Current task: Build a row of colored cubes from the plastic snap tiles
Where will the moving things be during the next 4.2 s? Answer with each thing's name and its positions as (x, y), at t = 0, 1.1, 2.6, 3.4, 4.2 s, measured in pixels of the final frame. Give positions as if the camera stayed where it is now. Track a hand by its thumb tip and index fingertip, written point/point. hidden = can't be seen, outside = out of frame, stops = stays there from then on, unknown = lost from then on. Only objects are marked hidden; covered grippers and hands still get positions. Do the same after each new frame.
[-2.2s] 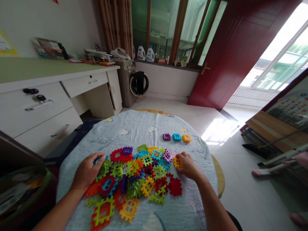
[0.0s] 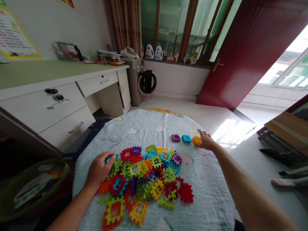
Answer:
red square snap tile: (127, 154) (127, 154) (130, 152) (147, 137) (165, 137)
left hand: (115, 156)/(114, 155) (122, 156)/(122, 151) (128, 158)/(129, 151) (146, 142)/(146, 136) (163, 142)/(164, 137)
right hand: (198, 146)/(197, 131) (185, 164)/(181, 158) stops

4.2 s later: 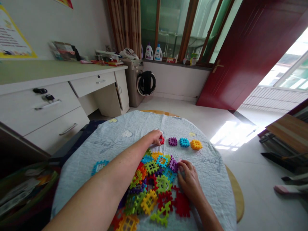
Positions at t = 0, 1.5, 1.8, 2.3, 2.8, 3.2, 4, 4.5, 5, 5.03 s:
green window snap tile: (152, 167) (152, 167) (152, 167) (152, 167) (152, 167) (154, 180) (154, 182) (153, 182) (161, 184) (161, 183)
left hand: (159, 146)/(160, 140) (160, 145)/(161, 139) (160, 146)/(163, 131) (149, 178)/(151, 168) (148, 191)/(150, 184) (152, 191)/(157, 172) (153, 194)/(157, 174) (150, 193)/(156, 172) (154, 194)/(165, 175) (154, 194)/(165, 175)
right hand: (181, 173)/(177, 164) (181, 174)/(177, 164) (182, 170)/(180, 163) (177, 174)/(176, 162) (181, 179)/(175, 170) (167, 187)/(166, 183) (167, 190)/(167, 189) (167, 174)/(167, 169) (167, 183)/(164, 169) (167, 183)/(164, 168)

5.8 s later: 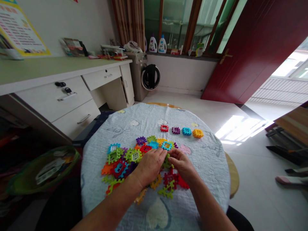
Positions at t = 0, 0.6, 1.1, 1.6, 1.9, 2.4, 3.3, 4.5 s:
green window snap tile: (167, 162) (165, 161) (151, 132) (156, 126) stops
left hand: (159, 164)/(168, 155) (161, 168)/(167, 158) (149, 137)/(152, 129) (153, 132)/(156, 126) (151, 132)/(155, 126) (151, 132)/(155, 126) (149, 131)/(151, 120) (121, 146)/(120, 144)
right hand: (168, 158)/(169, 155) (169, 158)/(168, 155) (179, 150)/(177, 149) (183, 149)/(182, 147) (183, 149)/(182, 147) (184, 149)/(183, 148) (185, 150)/(184, 148) (176, 169)/(169, 153)

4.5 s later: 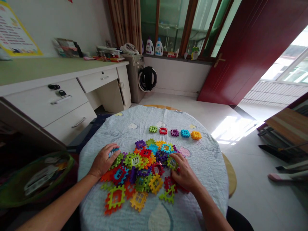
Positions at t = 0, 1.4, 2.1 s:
green lattice snap tile: (172, 163) (167, 170) (167, 170)
small lime green snap tile: hidden (170, 148) (179, 153)
right hand: (176, 172)/(168, 156) (173, 152)/(168, 143) (179, 152)/(175, 146)

